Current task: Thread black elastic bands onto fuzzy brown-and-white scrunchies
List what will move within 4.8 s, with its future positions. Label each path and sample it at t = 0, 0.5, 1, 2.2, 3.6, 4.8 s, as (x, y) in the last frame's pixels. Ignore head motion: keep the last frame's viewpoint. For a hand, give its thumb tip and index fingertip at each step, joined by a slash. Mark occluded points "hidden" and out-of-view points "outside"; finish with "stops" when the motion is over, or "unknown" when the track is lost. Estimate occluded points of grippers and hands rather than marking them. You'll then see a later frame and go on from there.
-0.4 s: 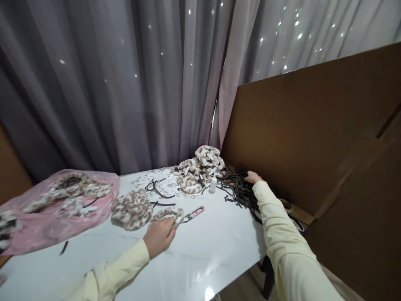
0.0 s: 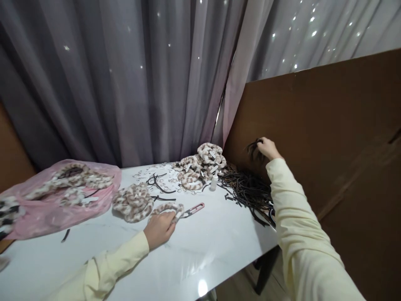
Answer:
fuzzy brown-and-white scrunchie: (168, 211) (168, 211) (169, 210) (171, 206) (149, 202) (158, 192)
bunch of black elastic bands: (255, 151) (252, 139) (183, 174) (160, 183) stops
single black elastic band: hidden hidden hidden (187, 172) (166, 186) (164, 184)
left hand: (172, 221)/(173, 224) (172, 221)/(173, 224) (179, 223)/(173, 223) (171, 212)/(174, 207) (163, 186)/(163, 189) (167, 186)/(164, 188)
right hand: (258, 143)/(256, 142) (258, 128)/(251, 127) (181, 153)/(179, 155) (179, 166)/(172, 163) (164, 186)/(165, 188) (168, 181)/(165, 186)

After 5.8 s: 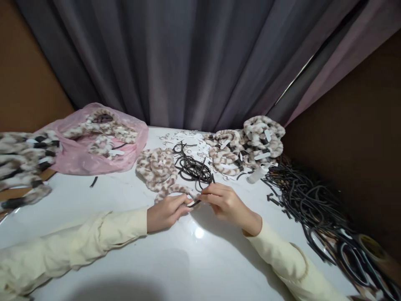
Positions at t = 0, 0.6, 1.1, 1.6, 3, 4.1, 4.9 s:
fuzzy brown-and-white scrunchie: (175, 193) (178, 197) (178, 199) (183, 197) (188, 196) (184, 196) (188, 200)
single black elastic band: (195, 203) (196, 202) (194, 206) (188, 187) (188, 201) (196, 213) (200, 193)
left hand: (189, 207)/(189, 208) (187, 217)/(195, 211) (183, 218)/(194, 218) (190, 193)/(184, 196) (183, 199)/(179, 205) (188, 206)/(187, 208) (195, 198)/(187, 202)
right hand: (211, 197)/(197, 200) (201, 200)/(190, 200) (196, 205)/(187, 205) (203, 206)/(187, 204) (193, 209)/(193, 217) (194, 202)/(189, 195) (209, 188)/(205, 184)

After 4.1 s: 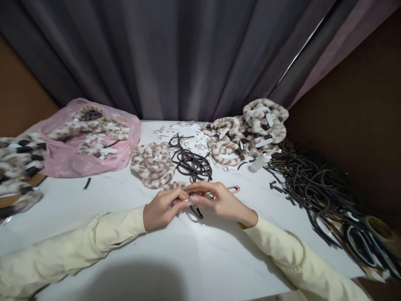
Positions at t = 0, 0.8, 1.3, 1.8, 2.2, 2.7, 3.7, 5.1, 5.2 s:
fuzzy brown-and-white scrunchie: (182, 191) (186, 196) (182, 198) (181, 200) (181, 200) (183, 195) (181, 193) (176, 189) (176, 186)
single black elastic band: (196, 208) (199, 188) (191, 193) (193, 191) (190, 196) (192, 192) (194, 199) (187, 188) (187, 188)
left hand: (188, 202)/(186, 204) (193, 193)/(186, 197) (193, 194)/(187, 198) (193, 193)/(187, 197) (193, 193)/(187, 196) (195, 196)/(186, 196) (187, 203)/(184, 211) (184, 182)/(183, 180) (182, 180)/(181, 177)
right hand: (192, 197)/(187, 191) (208, 183)/(203, 178) (193, 200)/(188, 204) (200, 191)/(197, 195) (198, 194)/(191, 199) (196, 197)/(195, 201) (200, 194)/(194, 189) (202, 198)/(185, 186) (200, 198)/(185, 181)

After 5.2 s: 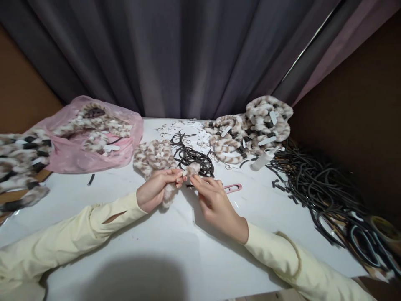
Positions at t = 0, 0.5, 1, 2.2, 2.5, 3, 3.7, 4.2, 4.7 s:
fuzzy brown-and-white scrunchie: (178, 183) (188, 180) (191, 181) (197, 205) (196, 202) (197, 191) (191, 184) stops
single black elastic band: (189, 185) (193, 188) (190, 186) (199, 199) (199, 201) (194, 185) (196, 188) (195, 186) (191, 186)
left hand: (184, 177)/(183, 174) (191, 180)/(190, 181) (189, 182)/(189, 181) (193, 204)/(200, 205) (191, 201)/(198, 195) (183, 195)/(194, 195) (190, 198)/(192, 199) (192, 198)/(195, 197) (190, 184)/(185, 191)
right hand: (202, 195)/(187, 178) (189, 192)/(185, 189) (192, 195)/(188, 190) (200, 186)/(200, 193) (197, 186)/(196, 195) (198, 200)/(196, 189) (205, 191)/(198, 194) (202, 193)/(195, 195) (200, 189)/(192, 184)

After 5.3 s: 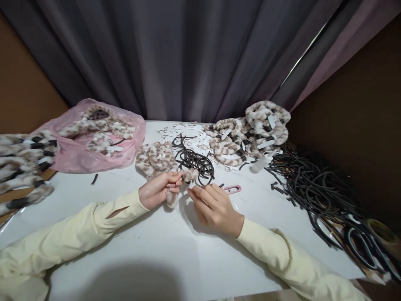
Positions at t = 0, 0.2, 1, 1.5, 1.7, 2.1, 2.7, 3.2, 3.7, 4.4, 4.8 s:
fuzzy brown-and-white scrunchie: (179, 185) (182, 181) (183, 179) (183, 183) (183, 184) (192, 178) (195, 177) (200, 190) (202, 193) (198, 186) (195, 180)
single black elastic band: (189, 183) (189, 182) (192, 180) (193, 177) (192, 178) (193, 182) (193, 185) (198, 184) (198, 188) (195, 180) (195, 179)
left hand: (183, 177)/(179, 177) (187, 172)/(184, 175) (192, 168)/(185, 173) (187, 168)/(184, 168) (189, 170)/(186, 170) (197, 172)/(188, 177) (193, 177)/(189, 184) (196, 180)/(192, 190) (197, 183)/(193, 193) (195, 175)/(192, 181) (195, 171)/(191, 179)
right hand: (196, 197)/(189, 193) (197, 203)/(188, 199) (202, 190)/(192, 181) (201, 189)/(194, 176) (198, 190)/(194, 177) (194, 185)/(194, 193) (196, 190)/(197, 198) (206, 178)/(204, 186) (200, 178)/(202, 187) (202, 181)/(197, 175) (198, 183)/(195, 177)

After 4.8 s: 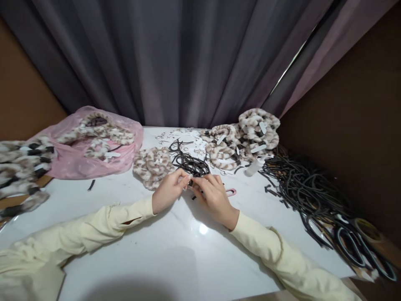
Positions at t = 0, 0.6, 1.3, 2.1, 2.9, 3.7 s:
fuzzy brown-and-white scrunchie: (191, 184) (191, 182) (187, 184) (194, 185) (199, 192) (187, 187)
left hand: (192, 175)/(187, 184) (193, 169)/(186, 180) (193, 167)/(183, 178) (187, 182)/(190, 187) (197, 182)/(189, 190) (193, 173)/(186, 183)
right hand: (194, 187)/(192, 181) (196, 194)/(190, 186) (190, 188)/(191, 191) (188, 194)/(201, 211) (204, 179)/(205, 190) (202, 184)/(197, 182)

